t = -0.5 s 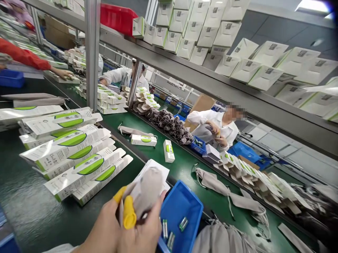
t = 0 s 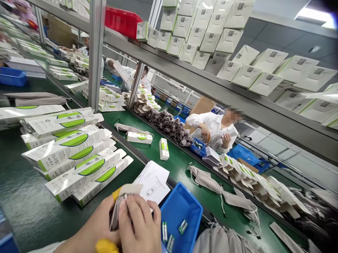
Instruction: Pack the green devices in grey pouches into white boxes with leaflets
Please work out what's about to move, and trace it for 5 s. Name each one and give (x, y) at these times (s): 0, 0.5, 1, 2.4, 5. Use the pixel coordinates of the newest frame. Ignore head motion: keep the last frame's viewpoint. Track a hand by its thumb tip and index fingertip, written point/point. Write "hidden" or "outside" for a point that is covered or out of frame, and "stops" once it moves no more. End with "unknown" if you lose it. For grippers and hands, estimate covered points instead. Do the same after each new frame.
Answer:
grey drawstring pouch with device: (118, 211) (128, 217) (136, 223) hidden hidden
white and green box: (124, 202) (133, 212) (140, 221) (142, 227) (155, 150)
pair of green batteries: hidden (179, 218) (189, 220) hidden hidden
right hand: (115, 227)/(120, 203) (180, 221)/(175, 218) (181, 221)/(176, 214) (137, 243)/(145, 209) unknown

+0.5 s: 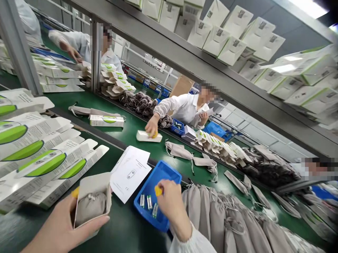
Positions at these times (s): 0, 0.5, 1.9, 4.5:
grey drawstring pouch with device: (101, 206) (113, 208) hidden hidden
white and green box: (100, 202) (113, 207) (112, 212) (122, 133)
pair of green batteries: (160, 190) (167, 190) hidden hidden
right hand: (160, 193)/(155, 192) (160, 193)/(156, 188) (112, 227)/(117, 195) unknown

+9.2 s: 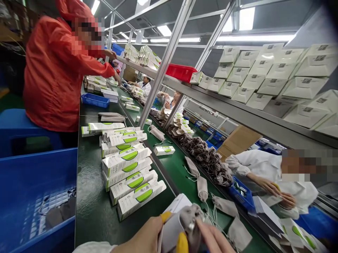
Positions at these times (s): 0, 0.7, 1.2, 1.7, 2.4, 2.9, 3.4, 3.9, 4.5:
grey drawstring pouch with device: hidden (165, 240) outside outside hidden hidden hidden hidden hidden
white and green box: (165, 228) (167, 234) outside outside outside outside outside outside (180, 242)
left hand: outside/(174, 237) outside/(177, 230) outside outside/(182, 247) unknown

